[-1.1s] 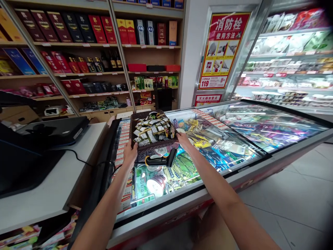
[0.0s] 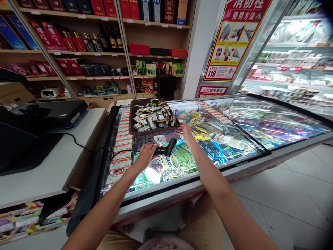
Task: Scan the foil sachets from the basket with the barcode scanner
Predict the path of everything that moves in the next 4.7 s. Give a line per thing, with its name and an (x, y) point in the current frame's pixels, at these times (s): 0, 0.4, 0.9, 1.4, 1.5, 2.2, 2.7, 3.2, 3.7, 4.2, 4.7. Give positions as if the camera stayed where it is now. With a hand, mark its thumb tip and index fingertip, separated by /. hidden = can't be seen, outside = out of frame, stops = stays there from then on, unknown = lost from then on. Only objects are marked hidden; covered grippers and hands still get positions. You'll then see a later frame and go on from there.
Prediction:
black barcode scanner: (166, 149) (152, 147) (155, 147) (155, 147) (155, 147) (155, 147) (154, 146) (142, 103) (152, 112) (156, 114) (139, 106)
gold foil sachet: hidden hidden hidden hidden hidden hidden (170, 119) (191, 111) (181, 114) (186, 115) (192, 112)
left hand: (159, 156)/(160, 148) (146, 155)/(145, 147) (144, 91)/(143, 119) (155, 102)/(153, 124) (156, 102)/(153, 124) (145, 117)/(141, 133) (152, 154)/(151, 146) (148, 116)/(143, 115) (156, 123)/(150, 126) (159, 124)/(152, 126) (145, 116)/(140, 118)
right hand: (184, 120)/(179, 123) (183, 122)/(181, 125) (186, 91)/(180, 118) (177, 105)/(176, 122) (177, 104)/(175, 122) (182, 108)/(179, 124) (170, 117)/(174, 121) (189, 111)/(186, 118) (188, 109)/(187, 115) (195, 110)/(192, 115) (183, 117)/(186, 116)

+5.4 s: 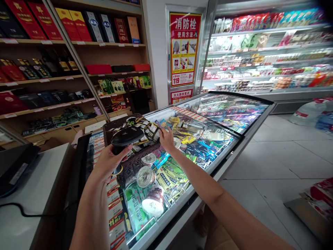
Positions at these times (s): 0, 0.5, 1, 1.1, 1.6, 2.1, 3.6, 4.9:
black barcode scanner: (126, 138) (135, 139) (133, 138) (130, 137) (113, 138) (129, 143) (116, 141) (130, 139)
gold foil sachet: (153, 131) (165, 128) (181, 125) (182, 124) (179, 125) hidden hidden hidden
gold foil sachet: hidden hidden hidden hidden (139, 137) (161, 134) (181, 124) hidden
left hand: (136, 147)/(128, 149) (143, 147)/(135, 150) (140, 149)/(132, 149) (138, 148)/(130, 149) (125, 146)/(117, 150) (138, 151)/(131, 153) (128, 149)/(119, 152) (139, 150)/(130, 151)
right hand: (159, 131)/(157, 133) (170, 125)/(171, 133) (186, 123)/(184, 126) (183, 123)/(182, 126) (138, 139)/(146, 142) (166, 124)/(168, 127) (166, 128)/(167, 126) (168, 125)/(170, 126)

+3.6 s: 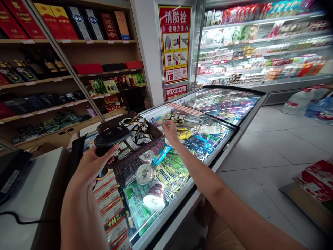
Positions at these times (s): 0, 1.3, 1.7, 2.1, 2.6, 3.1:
black barcode scanner: (110, 139) (124, 137) (134, 138) (128, 136) (110, 139) (106, 139)
gold foil sachet: hidden (165, 125) (160, 126) (177, 120) (179, 122) hidden
left hand: (124, 147)/(115, 151) (136, 148)/(127, 149) (143, 147)/(134, 150) (138, 145)/(129, 149) (125, 148)/(114, 150) (117, 146)/(109, 153)
right hand: (162, 125)/(164, 123) (164, 121)/(167, 122) (162, 122)/(165, 122) (178, 118)/(181, 121) (150, 132)/(150, 133) (126, 150)/(131, 144)

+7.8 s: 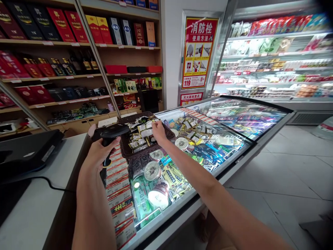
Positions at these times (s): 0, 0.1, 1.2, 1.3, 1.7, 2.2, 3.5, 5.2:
black barcode scanner: (113, 133) (117, 133) (143, 135) (144, 135) (135, 132) (125, 134) (121, 136) (124, 133)
gold foil sachet: (147, 130) (157, 130) (172, 135) (172, 135) (190, 125) (189, 127) hidden hidden
gold foil sachet: hidden hidden hidden hidden hidden hidden (154, 133) (193, 129)
left hand: (124, 139)/(115, 143) (127, 139)/(117, 144) (152, 145)/(142, 147) (152, 144)/(141, 147) (144, 141)/(133, 145) (133, 141)/(124, 145) (129, 141)/(119, 147) (134, 140)/(125, 145)
right hand: (153, 123)/(153, 125) (163, 121)/(163, 124) (177, 126)/(179, 130) (177, 126)/(179, 130) (193, 126)/(193, 127) (186, 129)/(190, 128) (160, 127)/(160, 131) (188, 129)/(191, 125)

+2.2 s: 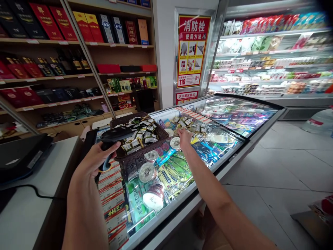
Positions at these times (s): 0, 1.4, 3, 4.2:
black barcode scanner: (115, 137) (111, 139) (114, 136) (104, 139)
gold foil sachet: hidden (147, 134) (187, 129) hidden
left hand: (124, 144)/(115, 148) (119, 145)/(109, 151) (124, 143)/(116, 148) (113, 144)/(106, 151)
right hand: (180, 130)/(184, 128) (153, 128)/(153, 132) (182, 129)/(185, 125) (133, 138)/(138, 132)

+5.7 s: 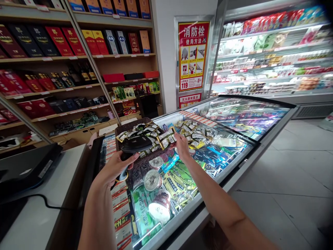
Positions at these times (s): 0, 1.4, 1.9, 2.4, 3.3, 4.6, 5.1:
black barcode scanner: (135, 146) (112, 147) (112, 148) (116, 145) (136, 145) (132, 146) (127, 146)
gold foil sachet: (166, 139) (192, 136) hidden hidden hidden hidden hidden
gold foil sachet: hidden hidden (139, 150) (149, 147) (169, 140) hidden (189, 143)
left hand: (142, 155)/(135, 160) (122, 153)/(114, 161) (121, 156)/(114, 160) (125, 151)/(120, 156) (143, 154)/(136, 159) (139, 154)/(131, 159) (137, 154)/(127, 159)
right hand: (174, 132)/(172, 138) (174, 136)/(176, 133) (139, 157)/(142, 143) unknown

